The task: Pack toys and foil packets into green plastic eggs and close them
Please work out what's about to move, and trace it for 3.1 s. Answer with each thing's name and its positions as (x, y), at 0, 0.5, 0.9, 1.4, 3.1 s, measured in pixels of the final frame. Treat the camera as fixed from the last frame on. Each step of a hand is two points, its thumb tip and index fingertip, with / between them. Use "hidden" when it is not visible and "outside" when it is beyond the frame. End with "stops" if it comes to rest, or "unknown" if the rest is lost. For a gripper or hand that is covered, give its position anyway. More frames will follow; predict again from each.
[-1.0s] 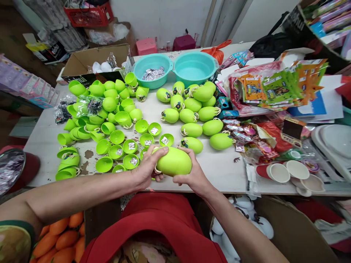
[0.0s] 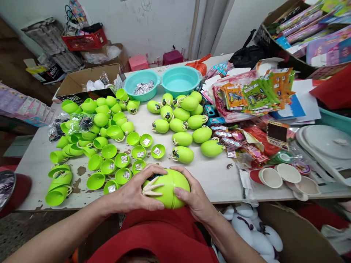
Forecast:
green plastic egg with cord: (168, 188) (171, 182) (172, 175) (172, 177) (188, 125)
left hand: (163, 207)/(167, 175) (173, 186)/(169, 167) (177, 167)/(172, 163) (172, 161)/(171, 165) (124, 187)/(128, 181)
right hand: (174, 188)/(171, 169) (178, 184)/(172, 166) (180, 175)/(177, 163) (176, 178)/(176, 169) (186, 130)/(199, 121)

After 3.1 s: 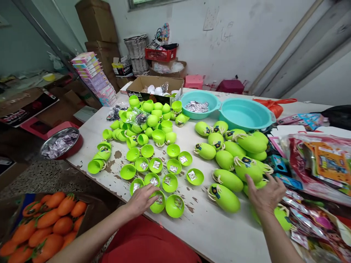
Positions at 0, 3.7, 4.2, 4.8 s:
green egg bottom half: (195, 176) (195, 176) (197, 181) (192, 189)
black toy in clear bag: (141, 118) hidden (198, 176) (196, 183)
left hand: (157, 196)/(161, 191) (205, 201)/(202, 201) (201, 170)/(202, 169) (198, 195)/(202, 192)

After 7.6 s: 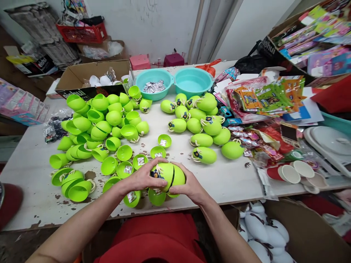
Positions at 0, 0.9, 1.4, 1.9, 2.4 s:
green egg bottom half: (178, 179) (181, 183) (183, 180) (179, 188) (191, 181)
green egg top half with sticker: (163, 177) (165, 181) (167, 179) (164, 188) (171, 178)
left hand: (165, 182)/(167, 163) (170, 182)/(170, 168) (172, 172)/(169, 168) (172, 176)/(168, 174) (177, 190)/(173, 163)
right hand: (169, 191)/(170, 163) (172, 190)/(168, 167) (175, 186)/(174, 166) (170, 196)/(174, 175) (183, 183)/(186, 164)

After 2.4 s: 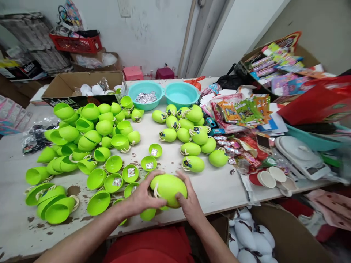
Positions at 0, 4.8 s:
left hand: (165, 201)/(162, 173) (60, 127)/(51, 125)

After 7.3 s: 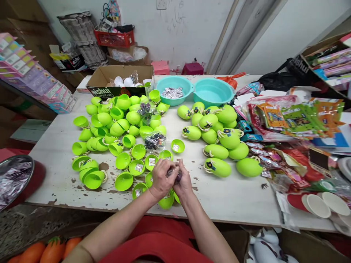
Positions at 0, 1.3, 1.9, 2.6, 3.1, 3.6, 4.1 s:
dark toy in clear bag: (175, 174) (186, 224) (195, 197) (181, 192) (168, 187) (173, 196) (178, 199)
green egg bottom half: (183, 191) (183, 191) (192, 202) (181, 203) (171, 205) (171, 214) (177, 212)
left hand: (175, 165)/(173, 166) (198, 217)/(198, 217) (198, 185)/(195, 182) (206, 201)/(197, 201) (183, 189)/(182, 188) (183, 198)/(186, 181) (132, 166)/(133, 162)
right hand: (180, 157)/(173, 160) (185, 195)/(181, 196) (186, 204)/(193, 183) unknown

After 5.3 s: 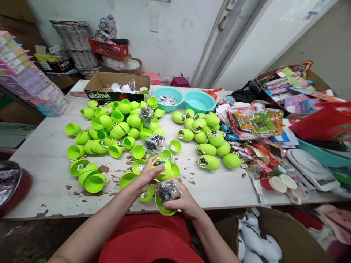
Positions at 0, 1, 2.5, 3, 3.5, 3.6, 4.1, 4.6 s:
green egg bottom half: (166, 203) hidden (224, 192) (230, 190) (233, 188) (233, 188) (234, 186) (234, 182)
green egg top half with sticker: (162, 169) (195, 183) (201, 186) (205, 185) (209, 184) (209, 183) (210, 181) (210, 178)
left hand: (162, 163)/(160, 158) (197, 189)/(207, 177) (213, 191)/(216, 179) (220, 192)/(219, 180) (224, 181)/(218, 173) (225, 181)/(219, 174) (226, 178)/(220, 171) (226, 180)/(222, 169)

